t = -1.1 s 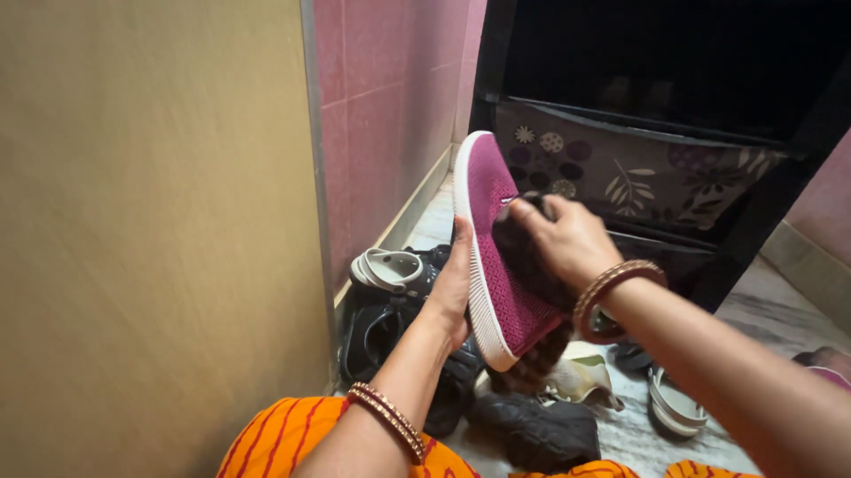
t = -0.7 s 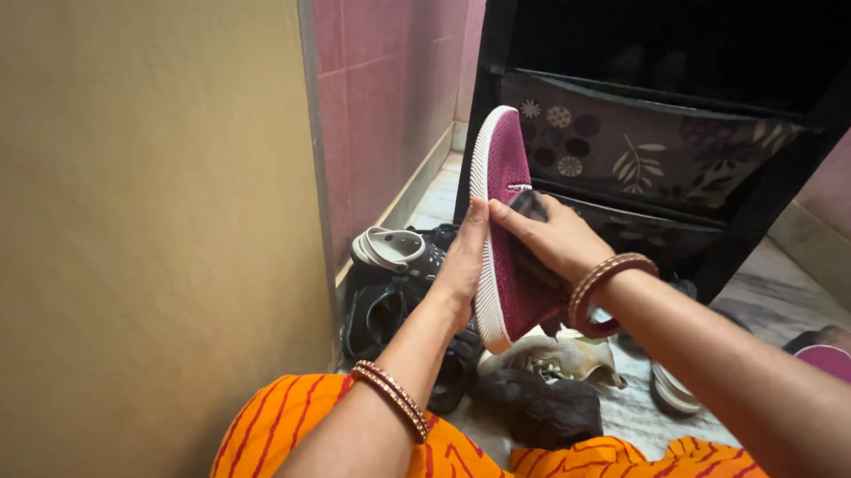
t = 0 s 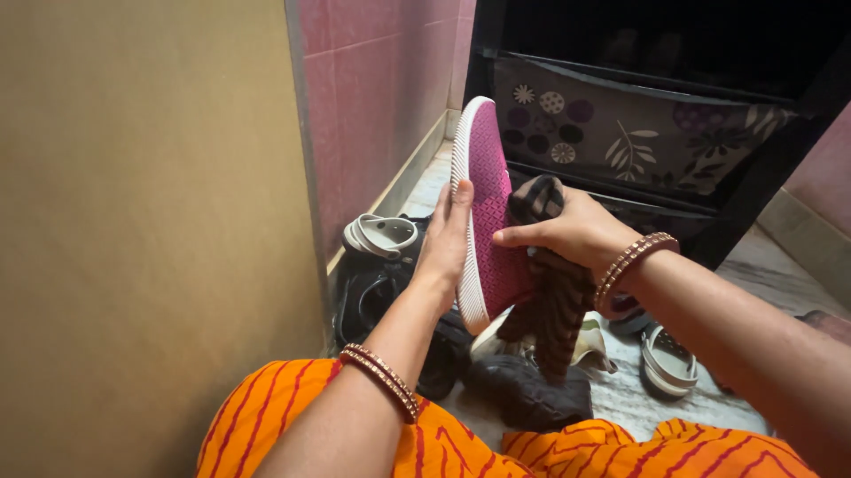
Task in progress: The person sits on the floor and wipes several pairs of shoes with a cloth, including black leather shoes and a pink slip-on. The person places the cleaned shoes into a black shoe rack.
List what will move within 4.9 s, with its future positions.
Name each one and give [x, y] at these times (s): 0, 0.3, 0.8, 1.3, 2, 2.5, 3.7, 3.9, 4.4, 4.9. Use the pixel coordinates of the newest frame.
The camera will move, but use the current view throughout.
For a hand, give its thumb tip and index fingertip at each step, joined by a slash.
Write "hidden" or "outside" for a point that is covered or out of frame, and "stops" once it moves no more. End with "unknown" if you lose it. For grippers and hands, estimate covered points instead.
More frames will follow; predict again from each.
pink slip-on shoe with white sole: [489, 216] [495, 220] [525, 240] [498, 209] [479, 187] [418, 207] [459, 201] [507, 227] [462, 210] [519, 241]
dark brown striped cloth: [553, 272] [557, 233] [575, 232] [486, 198] [538, 160] [508, 281] [568, 310] [573, 203] [503, 335] [562, 149]
left hand: [460, 182]/[457, 183] [465, 180]/[476, 181] [493, 185]/[532, 193] [448, 173]/[505, 176] [455, 175]/[489, 177] [389, 190]/[418, 199] [423, 177]/[464, 185] [483, 203]/[508, 209] [438, 191]/[436, 180] [513, 207]/[509, 187]
right hand: [498, 238]/[511, 206] [524, 143]/[546, 135] [546, 53]/[571, 39] [495, 199]/[489, 163] [539, 167]/[528, 153] [508, 219]/[504, 202] [585, 231]/[571, 213] [589, 169]/[577, 149] [507, 215]/[495, 200] [580, 125]/[578, 109]

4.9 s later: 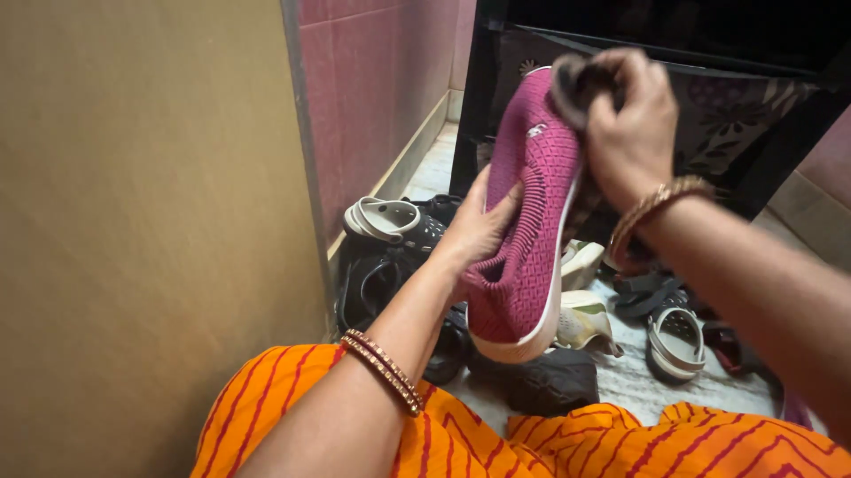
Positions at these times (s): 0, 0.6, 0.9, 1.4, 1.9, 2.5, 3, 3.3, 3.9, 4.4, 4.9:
pink slip-on shoe with white sole: [529, 215] [479, 193] [526, 207] [488, 194] [529, 217] [494, 189] [491, 190] [506, 197] [557, 179] [611, 98] [607, 57]
dark brown striped cloth: [580, 113] [510, 178] [582, 273] [519, 154] [581, 280] [559, 301] [546, 343] [509, 349] hidden hidden hidden
left hand: [524, 178]/[518, 159] [461, 153]/[464, 149] [523, 173]/[523, 159] [481, 161]/[480, 154] [519, 179]/[517, 169] [480, 151]/[470, 143] [485, 146]/[449, 134] [518, 179]/[437, 147] [562, 148]/[469, 97] [612, 32]/[479, 20] outside
right hand: [597, 89]/[595, 73] [501, 185]/[506, 165] [545, 105]/[555, 105] [511, 149]/[510, 152] [560, 109]/[563, 126] [531, 160]/[520, 168] [534, 274]/[522, 254] [567, 180]/[554, 180] [651, 156]/[662, 72] [653, 145]/[674, 49] [647, 108]/[648, 76]

